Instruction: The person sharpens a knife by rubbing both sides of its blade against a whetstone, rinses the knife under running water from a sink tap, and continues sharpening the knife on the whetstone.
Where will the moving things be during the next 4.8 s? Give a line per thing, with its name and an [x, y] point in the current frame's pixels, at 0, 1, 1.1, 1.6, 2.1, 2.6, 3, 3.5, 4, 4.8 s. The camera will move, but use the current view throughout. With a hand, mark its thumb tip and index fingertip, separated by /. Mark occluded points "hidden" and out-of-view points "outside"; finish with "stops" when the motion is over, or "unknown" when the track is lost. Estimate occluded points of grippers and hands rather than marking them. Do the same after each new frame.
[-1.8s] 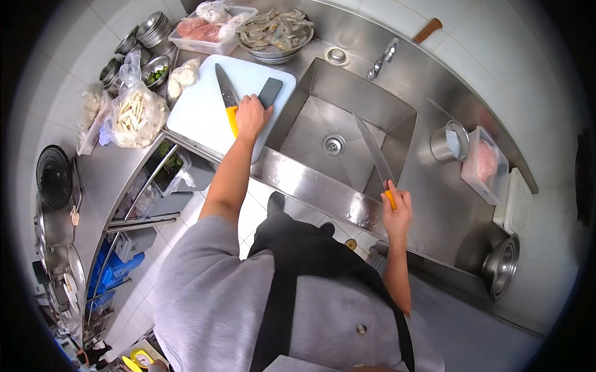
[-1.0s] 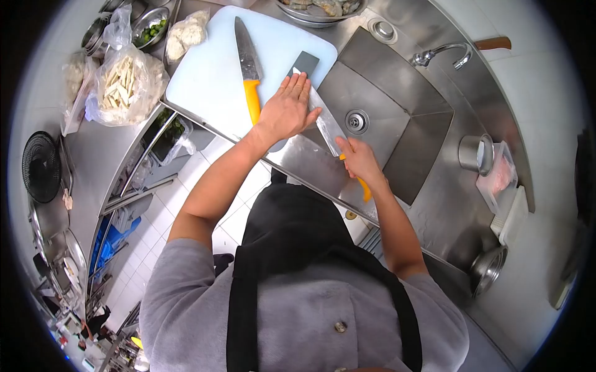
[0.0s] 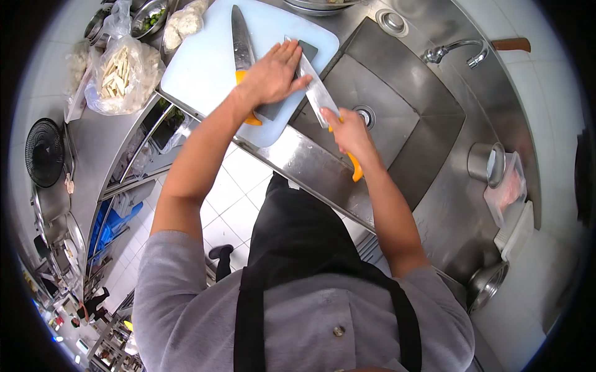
long yellow-handled knife: [323, 105] [326, 145] [324, 124] [319, 133] [316, 124] [306, 73] [302, 47] [328, 102] [338, 140] [326, 145]
left hand: [308, 79]/[295, 48] [310, 128]/[299, 90] [306, 102]/[295, 66] [302, 123]/[297, 88] [296, 110]/[294, 78] [281, 53]/[282, 31] [278, 27]/[278, 8] [309, 81]/[299, 57] [316, 122]/[305, 96] [305, 129]/[300, 100]
right hand: [322, 117]/[332, 133] [329, 156]/[339, 167] [325, 133]/[335, 144] [321, 140]/[330, 154] [317, 132]/[328, 147] [302, 77]/[316, 93] [296, 50]/[312, 66] [326, 107]/[343, 127] [339, 143]/[355, 157] [328, 153]/[339, 158]

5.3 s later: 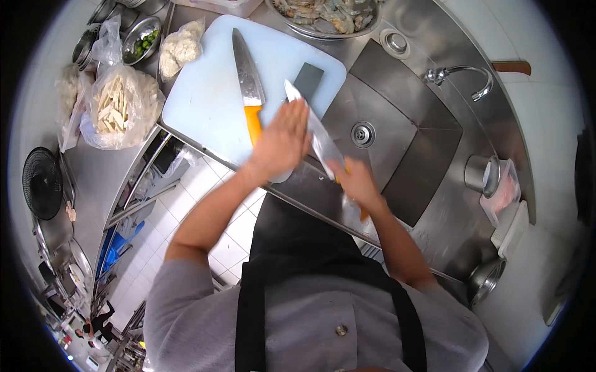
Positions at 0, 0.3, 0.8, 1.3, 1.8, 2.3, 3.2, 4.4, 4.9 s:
long yellow-handled knife: [326, 150] [320, 129] [321, 147] [322, 129] [315, 74] [323, 92] [354, 152] [350, 157] [336, 116]
left hand: [308, 133]/[303, 104] [298, 109]/[298, 84] [297, 128]/[297, 101] [298, 107]/[296, 82] [286, 54]/[283, 34] [294, 72]/[293, 49] [330, 135]/[323, 111] [327, 141]/[323, 118] [308, 95]/[307, 72]
right hand: [329, 161]/[340, 167] [321, 140]/[331, 154] [322, 157]/[330, 161] [325, 137]/[336, 150] [311, 79]/[330, 95] [321, 98]/[336, 112] [357, 159]/[367, 173] [355, 167]/[370, 176] [337, 125]/[350, 140]

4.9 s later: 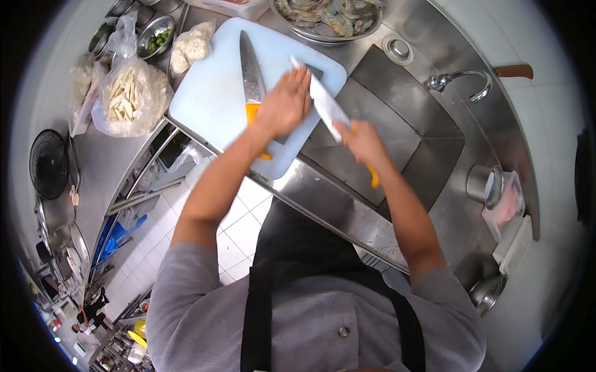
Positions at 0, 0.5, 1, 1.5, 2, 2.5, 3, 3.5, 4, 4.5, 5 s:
long yellow-handled knife: [333, 116] [318, 90] [312, 74] [335, 125] [341, 156] [339, 165] [328, 134] [316, 101] [304, 81] [309, 80] [320, 105]
wide yellow-handled chef's knife: [253, 97] [253, 97] [253, 97] [253, 97] [253, 97] [253, 97] [253, 97] [253, 97] [253, 97] [253, 96] [211, 80]
left hand: [306, 95]/[307, 73] [292, 73]/[291, 53] [284, 48]/[284, 33] [287, 84]/[292, 64] [306, 130]/[306, 105] [304, 137]/[306, 114] [296, 108]/[296, 85] [287, 91]/[292, 67] [272, 75]/[272, 53] [263, 118]/[236, 99] [253, 103]/[239, 83]
right hand: [334, 125]/[347, 141] [317, 99]/[330, 117] [308, 77]/[322, 95] [345, 155]/[345, 126] [342, 185]/[342, 160] [340, 185]/[341, 162] [327, 164]/[329, 140] [315, 126]/[315, 103] [306, 101]/[301, 82] [319, 104]/[315, 85] [330, 135]/[328, 114]

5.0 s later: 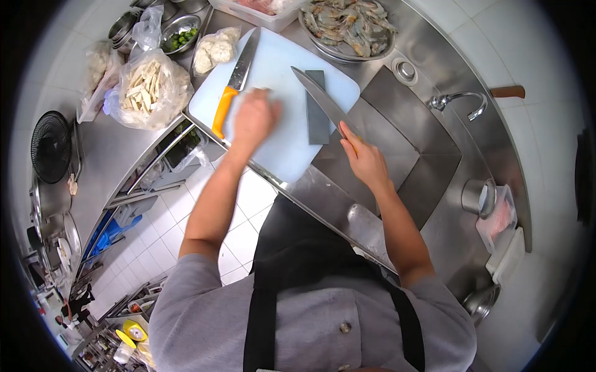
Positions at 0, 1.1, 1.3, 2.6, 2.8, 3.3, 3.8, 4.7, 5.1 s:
long yellow-handled knife: [338, 116] [346, 189] [346, 148] [328, 165] [323, 121] [318, 117] [333, 129] [351, 187] [346, 182]
left hand: [277, 109]/[265, 89] [321, 162]/[320, 138] [323, 125]/[322, 102] [298, 140]/[299, 118] [287, 100]/[286, 80] [275, 106]/[272, 85] [300, 105]/[298, 85] [328, 156]/[330, 134] [322, 153]/[323, 132]
right hand: [345, 143]/[345, 125] [346, 214]/[349, 195] [345, 174]/[349, 155] [331, 187]/[332, 167] [327, 144]/[326, 125] [325, 133]/[320, 116] [337, 150]/[336, 131] [351, 204]/[354, 186] [345, 208]/[349, 189]

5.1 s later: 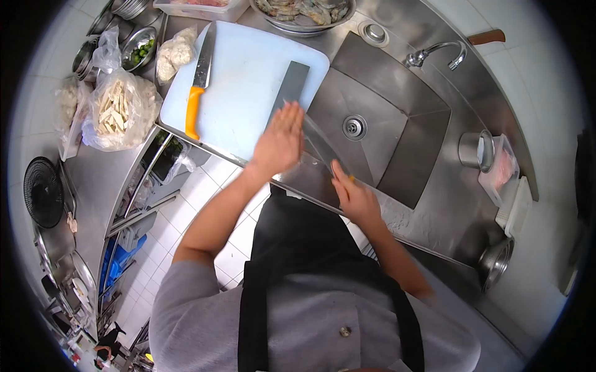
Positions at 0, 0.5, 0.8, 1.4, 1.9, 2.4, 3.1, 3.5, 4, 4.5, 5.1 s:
long yellow-handled knife: [331, 156] [312, 116] [306, 122] [281, 87] [336, 155] [341, 144] [344, 154] [282, 98] [342, 140] [318, 101] [302, 100]
left hand: [299, 132]/[297, 109] [272, 102]/[269, 80] [263, 110]/[258, 88] [240, 94]/[228, 76] [298, 137]/[292, 114] [306, 124]/[302, 102] [310, 135]/[306, 112] [242, 107]/[229, 90] [307, 125]/[302, 101] [283, 85]/[279, 65] [261, 90]/[253, 71]
right hand: [334, 184]/[335, 163] [319, 138]/[316, 118] [316, 139]/[310, 120] [299, 103]/[287, 90] [343, 176]/[339, 155] [348, 170]/[345, 151] [352, 177]/[349, 158] [301, 108]/[288, 97] [351, 166]/[346, 145] [328, 125]/[324, 107] [314, 118]/[307, 101]

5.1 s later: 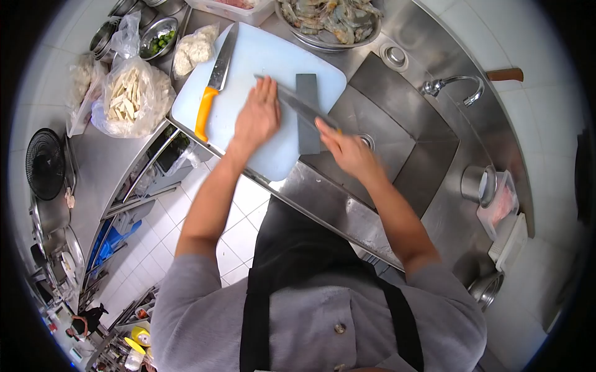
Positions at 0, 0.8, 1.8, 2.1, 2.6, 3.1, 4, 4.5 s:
long yellow-handled knife: [315, 118] [295, 101] [347, 168] [341, 143] [345, 174] [329, 140] [299, 144] [321, 123]
left hand: [275, 102]/[270, 81] [254, 110]/[240, 92] [316, 147]/[316, 125] [311, 119]/[312, 97] [311, 141]/[310, 119] [296, 127]/[292, 104] [257, 128]/[250, 108] [282, 108]/[277, 86]
right hand: [325, 137]/[320, 120] [313, 117]/[302, 106] [350, 188]/[348, 170] [347, 167]/[347, 147] [348, 198]/[348, 176] [337, 168]/[333, 149] [307, 163]/[301, 144] [328, 145]/[324, 126]

